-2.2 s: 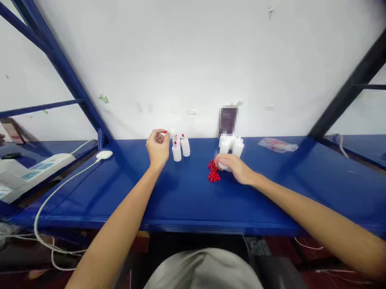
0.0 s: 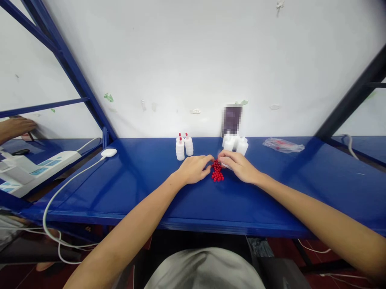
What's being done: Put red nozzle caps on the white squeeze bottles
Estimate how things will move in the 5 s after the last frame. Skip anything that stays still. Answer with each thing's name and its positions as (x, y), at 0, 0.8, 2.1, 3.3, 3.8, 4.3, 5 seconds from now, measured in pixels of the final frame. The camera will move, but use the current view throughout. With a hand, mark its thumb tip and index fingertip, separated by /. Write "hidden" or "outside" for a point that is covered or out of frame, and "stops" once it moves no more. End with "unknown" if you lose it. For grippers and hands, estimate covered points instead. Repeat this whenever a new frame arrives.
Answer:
white squeeze bottle: (224, 163) (225, 164) (223, 166) hidden (191, 155) stops
white squeeze bottle: hidden hidden hidden (226, 156) (227, 156) (226, 157) (226, 164)
left hand: (211, 167)/(214, 163) (216, 162)/(218, 159) (223, 169)/(225, 168) (208, 167)/(212, 164) (208, 167)/(211, 162) (208, 166)/(212, 163) (219, 164)/(220, 163)
right hand: (219, 158)/(220, 164) (220, 156)/(226, 168) (219, 163)/(223, 170) (221, 160)/(219, 156) (221, 160)/(220, 160) (221, 161)/(220, 163) (219, 167)/(217, 171)

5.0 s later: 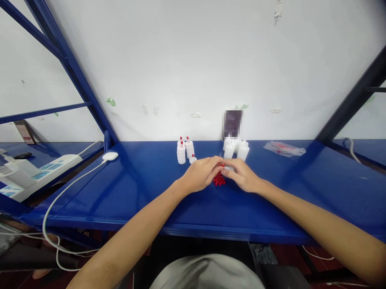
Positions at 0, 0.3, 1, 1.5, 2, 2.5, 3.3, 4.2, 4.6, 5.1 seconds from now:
white squeeze bottle: (228, 168) (226, 168) (224, 168) (210, 153) (194, 151) (203, 156) (203, 158) (192, 152) (192, 152) hidden
white squeeze bottle: hidden hidden hidden hidden (236, 152) (232, 157) (230, 160) stops
left hand: (220, 168)/(222, 167) (221, 173)/(224, 170) (221, 173)/(223, 172) (207, 154)/(207, 154) (194, 152)/(194, 148) (195, 155)/(195, 151) (204, 165)/(211, 157) (194, 151)/(195, 147) (194, 153)/(194, 151) (211, 169)/(217, 165)
right hand: (221, 171)/(218, 175) (219, 169)/(217, 176) (219, 167)/(223, 174) (222, 161)/(221, 163) (235, 160)/(232, 153) (230, 164)/(226, 159) (228, 165)/(223, 162) (226, 165)/(223, 163) (226, 165)/(222, 163) (229, 160)/(227, 166)

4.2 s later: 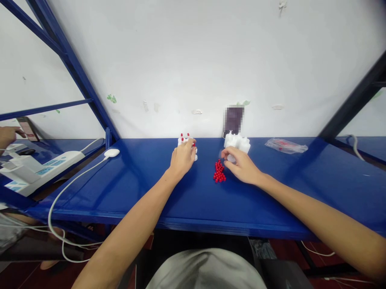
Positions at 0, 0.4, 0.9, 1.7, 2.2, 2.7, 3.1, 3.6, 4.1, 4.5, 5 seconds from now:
white squeeze bottle: (231, 157) (231, 158) (231, 159) (227, 164) (222, 160) (191, 145) (190, 147) (189, 144) hidden hidden hidden
white squeeze bottle: hidden hidden hidden hidden hidden (243, 149) (244, 148) (242, 150) (242, 154) (235, 155) (230, 163)
left hand: (195, 148)/(196, 143) (195, 150)/(195, 148) (212, 166)/(218, 162) (223, 168)/(227, 167) (216, 158)/(218, 157) (192, 146)/(191, 144) (192, 149)/(190, 146) (198, 150)/(197, 145) (213, 167)/(216, 166) (216, 158)/(218, 156) (222, 164)/(225, 162)

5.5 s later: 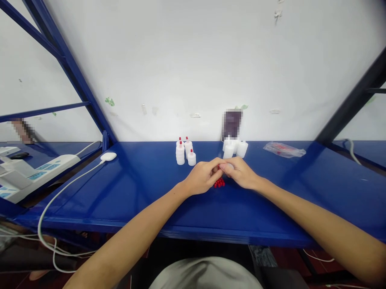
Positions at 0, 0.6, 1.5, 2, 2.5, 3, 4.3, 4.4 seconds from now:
white squeeze bottle: (228, 166) (187, 150) hidden hidden hidden hidden hidden hidden
white squeeze bottle: hidden (236, 167) (232, 166) (230, 166) (228, 170) (228, 173) (187, 149) (187, 149)
left hand: (223, 170)/(226, 168) (193, 149)/(191, 146) (212, 173)/(217, 171) (212, 169)/(213, 168) (221, 172)/(225, 168) (221, 172)/(223, 169) (191, 146)/(191, 145) (191, 146)/(190, 144)
right hand: (219, 165)/(221, 175) (229, 157)/(228, 165) (226, 158)/(225, 166) (224, 162)/(223, 167) (223, 168)/(224, 176) (221, 167)/(222, 177) (222, 163)/(220, 161) (221, 164)/(220, 162)

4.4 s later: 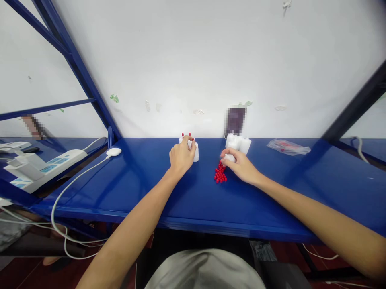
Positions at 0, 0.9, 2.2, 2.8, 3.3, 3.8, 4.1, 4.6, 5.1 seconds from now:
white squeeze bottle: (230, 158) (233, 155) (240, 152) (235, 158) (236, 163) (230, 162) (210, 159) (185, 160) (184, 161)
left hand: (194, 143)/(192, 141) (190, 143)/(188, 139) (226, 154)/(226, 154) (228, 158)/(226, 155) (231, 163)/(230, 161) (230, 164)/(232, 164) (210, 161)/(209, 159) (187, 159)/(183, 158) (213, 172)/(217, 168)
right hand: (223, 160)/(222, 159) (225, 157)/(225, 157) (229, 153)/(227, 157) (225, 160)/(229, 164) (227, 161)/(230, 168) (225, 158)/(231, 170) (227, 154)/(227, 164) (227, 158)/(227, 163) (225, 154)/(226, 164)

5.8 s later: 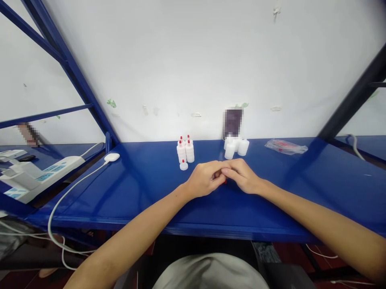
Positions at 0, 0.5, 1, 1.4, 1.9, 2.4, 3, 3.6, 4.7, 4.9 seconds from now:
white squeeze bottle: (227, 170) (227, 170) (226, 171) (225, 170) (180, 156) (181, 156) (181, 153) (181, 153) (181, 153) hidden
white squeeze bottle: hidden hidden hidden hidden hidden hidden (233, 171) (231, 177) (226, 170) (195, 156)
left hand: (225, 174)/(231, 173) (222, 173)/(227, 172) (224, 174)/(228, 172) (223, 171)/(225, 169) (183, 157)/(182, 156) (186, 154)/(183, 157) (215, 169)/(220, 164) (225, 172)/(224, 171) (221, 172)/(224, 169) (193, 153)/(192, 154)
right hand: (220, 170)/(221, 180) (220, 168)/(220, 178) (222, 168)/(222, 175) (222, 167)/(217, 168) (229, 158)/(226, 159) (223, 163)/(219, 162) (217, 166)/(218, 170) (223, 169)/(216, 169) (223, 169)/(219, 170) (225, 161)/(220, 159)

